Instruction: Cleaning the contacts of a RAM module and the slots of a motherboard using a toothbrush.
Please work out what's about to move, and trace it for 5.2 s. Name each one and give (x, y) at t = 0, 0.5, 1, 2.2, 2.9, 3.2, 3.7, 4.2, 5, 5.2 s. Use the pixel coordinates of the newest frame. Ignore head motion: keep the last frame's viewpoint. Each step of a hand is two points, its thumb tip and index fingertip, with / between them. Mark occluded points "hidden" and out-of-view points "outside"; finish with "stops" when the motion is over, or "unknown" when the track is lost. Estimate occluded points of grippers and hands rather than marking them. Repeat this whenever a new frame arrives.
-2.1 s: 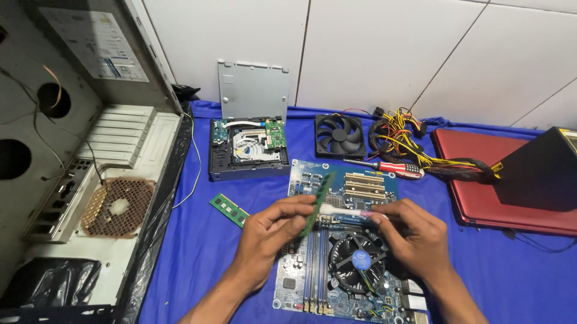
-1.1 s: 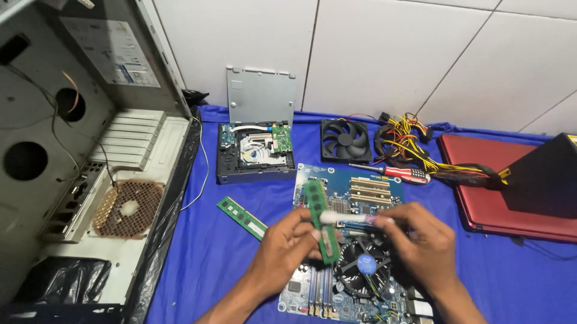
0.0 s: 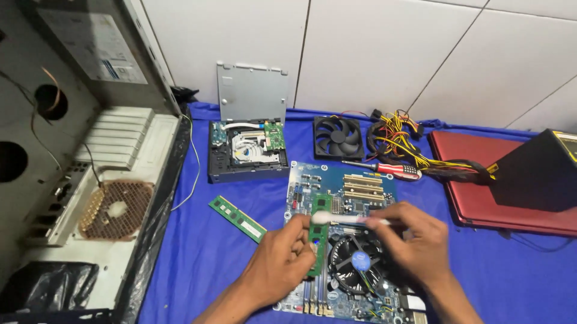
green RAM module: (319, 235) (289, 207) (285, 205) (306, 220) (302, 217) (296, 216) (314, 225) (321, 233) (313, 226) (316, 227)
white and pink toothbrush: (353, 220) (354, 224) (360, 220) (344, 217) (347, 209) (352, 205) (354, 213) (355, 213) (368, 202) (359, 210)
left hand: (309, 251)/(315, 241) (304, 222)/(298, 207) (303, 221)/(294, 207) (315, 242)/(320, 215) (296, 231)/(308, 210) (287, 227)/(302, 209) (305, 239)/(318, 219) (307, 250)/(323, 231) (298, 237)/(313, 214) (301, 241)/(314, 215)
right hand: (368, 222)/(371, 219) (367, 225)/(372, 224) (374, 221)/(378, 220) (358, 216)/(367, 214) (366, 213)/(369, 205) (372, 207)/(367, 203) (372, 212)/(370, 210) (375, 212)/(372, 211) (387, 201)/(386, 202) (379, 207)/(376, 206)

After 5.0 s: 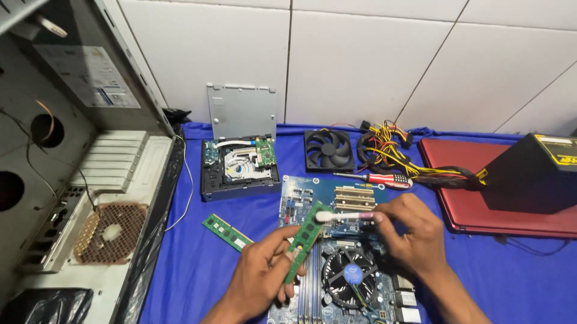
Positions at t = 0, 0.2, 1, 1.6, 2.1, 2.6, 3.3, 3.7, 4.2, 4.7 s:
green RAM module: (304, 241) (307, 242) (302, 230) (301, 228) (302, 230) (304, 231) (304, 239) (308, 237) (303, 234) (303, 234)
white and pink toothbrush: (357, 215) (349, 223) (339, 219) (344, 210) (338, 224) (339, 227) (343, 212) (342, 211) (337, 230) (339, 218)
right hand: (375, 213)/(375, 214) (368, 220)/(365, 218) (360, 222)/(350, 217) (365, 216)/(359, 212) (357, 224)/(353, 223) (357, 225)/(353, 225) (364, 218)/(363, 221) (364, 219)/(359, 217) (358, 230)/(351, 225) (362, 222)/(360, 217)

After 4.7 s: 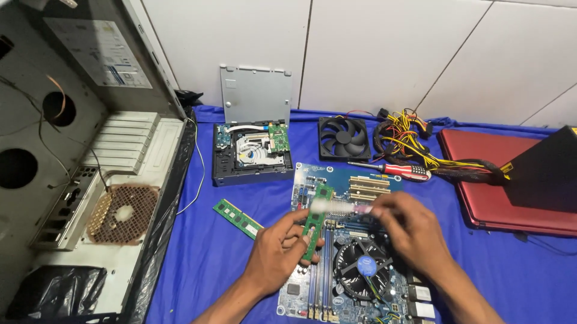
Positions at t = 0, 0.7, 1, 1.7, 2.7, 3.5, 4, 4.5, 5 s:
white and pink toothbrush: (352, 208) (358, 204) (360, 201) (348, 229) (359, 207) (366, 199) (366, 200) (354, 218) (362, 207)
left hand: (307, 240)/(311, 211) (308, 241)/(312, 214) (306, 240)/(310, 213) (308, 232)/(305, 202) (312, 248)/(316, 208) (312, 251)/(318, 210) (310, 249)/(316, 208) stops
right hand: (377, 213)/(375, 208) (383, 208)/(380, 204) (384, 205)/(382, 204) (369, 224)/(365, 220) (385, 206)/(382, 205) (391, 202)/(389, 200) (391, 200)/(388, 200) (375, 216)/(374, 213) (387, 209)/(382, 203)

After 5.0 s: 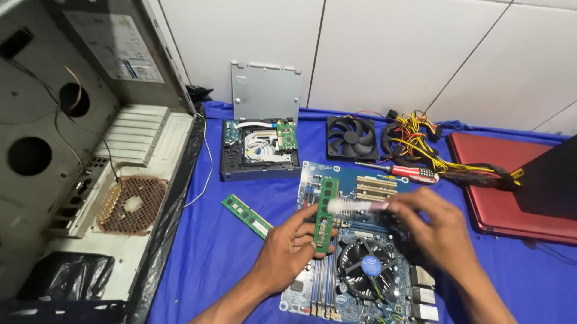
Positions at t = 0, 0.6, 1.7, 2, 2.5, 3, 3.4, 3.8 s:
white and pink toothbrush: (369, 206) (372, 193) (363, 213) (360, 221) (373, 198) (374, 195) (360, 219) (364, 214)
right hand: (394, 209)/(388, 203) (398, 199)/(393, 197) (390, 211)/(388, 213) (386, 216)/(387, 218) (401, 199)/(401, 201) (403, 197)/(401, 202) (384, 214)/(384, 216) (387, 212)/(387, 211)

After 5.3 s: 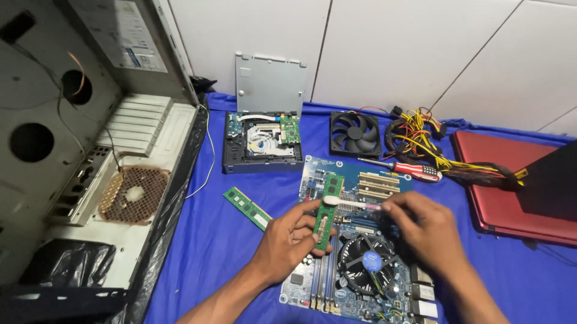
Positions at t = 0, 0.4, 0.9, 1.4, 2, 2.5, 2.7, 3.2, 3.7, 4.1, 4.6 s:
green RAM module: (327, 212) (326, 213) (318, 203) (316, 200) (319, 202) (321, 207) (321, 207) (324, 207) (326, 211) stops
white and pink toothbrush: (363, 205) (366, 210) (354, 220) (352, 227) (358, 212) (349, 216) (355, 211) (367, 200) (356, 207) (370, 197) (363, 200)
left hand: (317, 236)/(322, 202) (318, 238)/(323, 211) (316, 233)/(313, 196) (318, 235)/(314, 196) (316, 236)/(312, 196) (317, 231)/(322, 202) (317, 230)/(318, 199) (317, 232)/(319, 202) (319, 234)/(326, 206) stops
right hand: (386, 208)/(384, 207) (387, 209)/(390, 210) (377, 218)/(381, 217) (372, 225)/(376, 224) (382, 211)/(385, 209) (370, 221)/(377, 218) (378, 215)/(385, 216) (391, 204)/(399, 209) (381, 212)/(390, 211) (394, 200)/(401, 204) (389, 205)/(391, 207)

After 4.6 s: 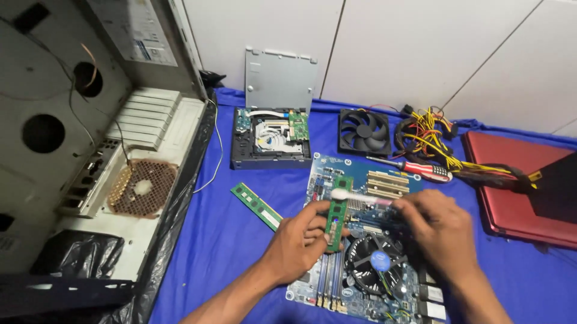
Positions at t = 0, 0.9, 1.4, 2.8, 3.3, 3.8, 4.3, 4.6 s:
green RAM module: (338, 213) (345, 214) (341, 208) (330, 213) (325, 209) (326, 209) (332, 213) (333, 213)
white and pink toothbrush: (372, 200) (381, 196) (374, 199) (354, 228) (359, 225) (364, 221) (356, 221) (358, 216)
left hand: (328, 238)/(335, 206) (324, 231)/(336, 208) (313, 222)/(330, 205) (312, 213)/(331, 223) (307, 209)/(325, 219) (310, 211)/(326, 217) (320, 213)/(331, 216) (322, 217)/(332, 222)
right hand: (399, 206)/(401, 207) (409, 202)/(411, 206) (401, 205)/(407, 210) (372, 230)/(374, 231) (380, 227)/(386, 228) (386, 224)/(393, 222) (374, 226)/(380, 223) (377, 222)/(385, 222)

